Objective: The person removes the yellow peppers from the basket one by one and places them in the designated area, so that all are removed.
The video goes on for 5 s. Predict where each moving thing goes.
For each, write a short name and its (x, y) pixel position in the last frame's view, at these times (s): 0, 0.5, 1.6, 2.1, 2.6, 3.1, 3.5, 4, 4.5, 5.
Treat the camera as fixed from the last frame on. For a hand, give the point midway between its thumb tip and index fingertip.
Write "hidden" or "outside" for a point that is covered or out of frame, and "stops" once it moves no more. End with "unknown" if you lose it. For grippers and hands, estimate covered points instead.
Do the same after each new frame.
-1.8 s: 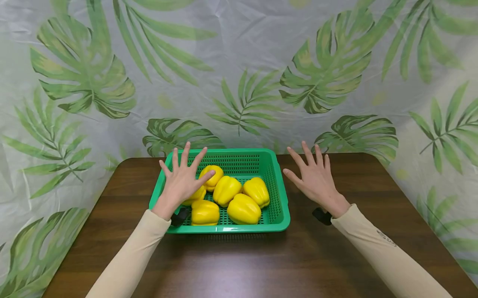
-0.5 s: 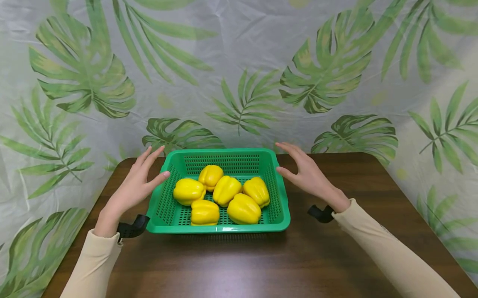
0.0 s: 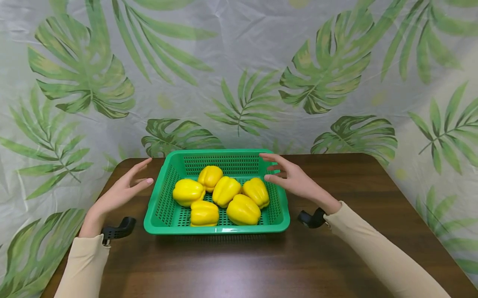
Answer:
yellow bell pepper: (243, 210) (243, 210) (243, 210) (239, 214) (235, 215) (234, 216) (234, 213) (240, 198) (256, 180) (273, 172)
left hand: (155, 169) (158, 175) (166, 178) stops
right hand: (266, 166) (253, 178) (243, 203) (238, 205) (236, 209) (233, 210) (235, 206) (243, 188) (261, 171) (281, 162)

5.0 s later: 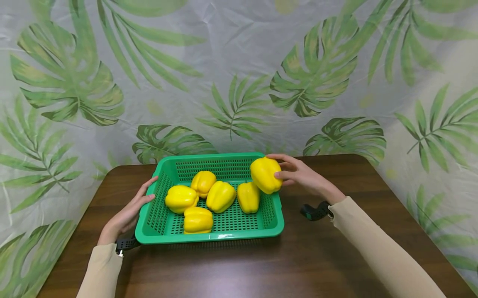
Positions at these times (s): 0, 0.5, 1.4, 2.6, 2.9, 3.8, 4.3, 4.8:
yellow bell pepper: (266, 175) (283, 170) (292, 175) (289, 181) stops
right hand: (274, 165) (291, 160) (300, 167) (296, 173) (298, 174) (305, 166) (300, 164) (285, 163)

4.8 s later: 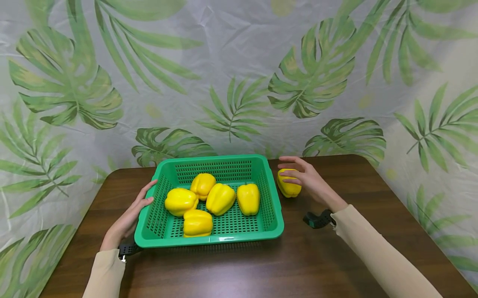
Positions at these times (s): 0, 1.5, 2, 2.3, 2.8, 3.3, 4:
right hand: (284, 164) (246, 181) (244, 185) stops

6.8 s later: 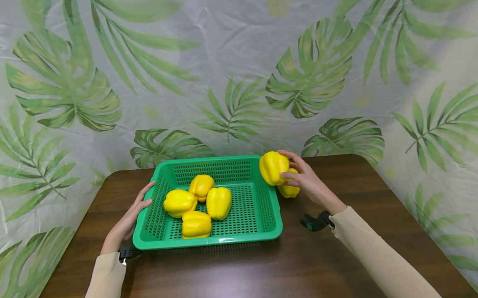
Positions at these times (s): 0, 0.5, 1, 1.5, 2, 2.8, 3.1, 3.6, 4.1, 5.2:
yellow bell pepper: (274, 168) (292, 169) (308, 171) (314, 172) (315, 174) (312, 179) stops
right hand: (282, 162) (300, 162) (316, 163) (321, 164) (323, 167) (318, 173) (315, 174) (318, 171) (322, 166) (280, 165)

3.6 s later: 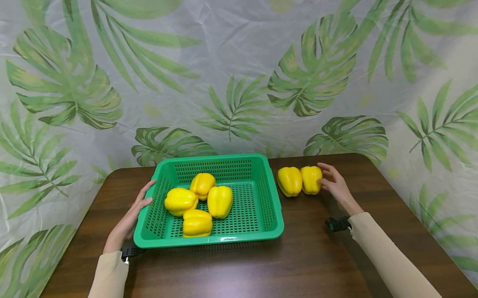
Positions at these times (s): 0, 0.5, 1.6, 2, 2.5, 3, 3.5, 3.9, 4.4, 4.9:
right hand: (321, 171) (324, 165) (282, 164) (266, 166) (249, 169) (237, 174) (229, 185) (224, 191) (222, 194) (224, 188)

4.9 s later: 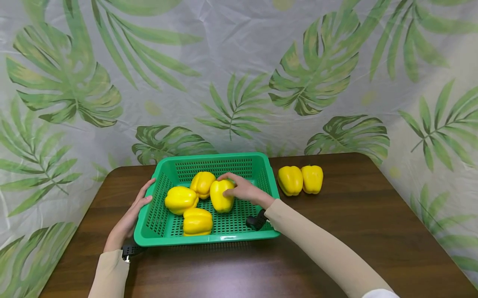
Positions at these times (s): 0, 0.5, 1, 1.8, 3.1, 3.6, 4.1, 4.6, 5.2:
yellow bell pepper: (222, 195) (222, 190) (228, 186) (242, 179) (275, 170) (290, 171) (304, 172) (315, 171) (328, 170)
right hand: (224, 186) (225, 179) (233, 174) (247, 165) (283, 159) (297, 158) (311, 159) (324, 158) (336, 157)

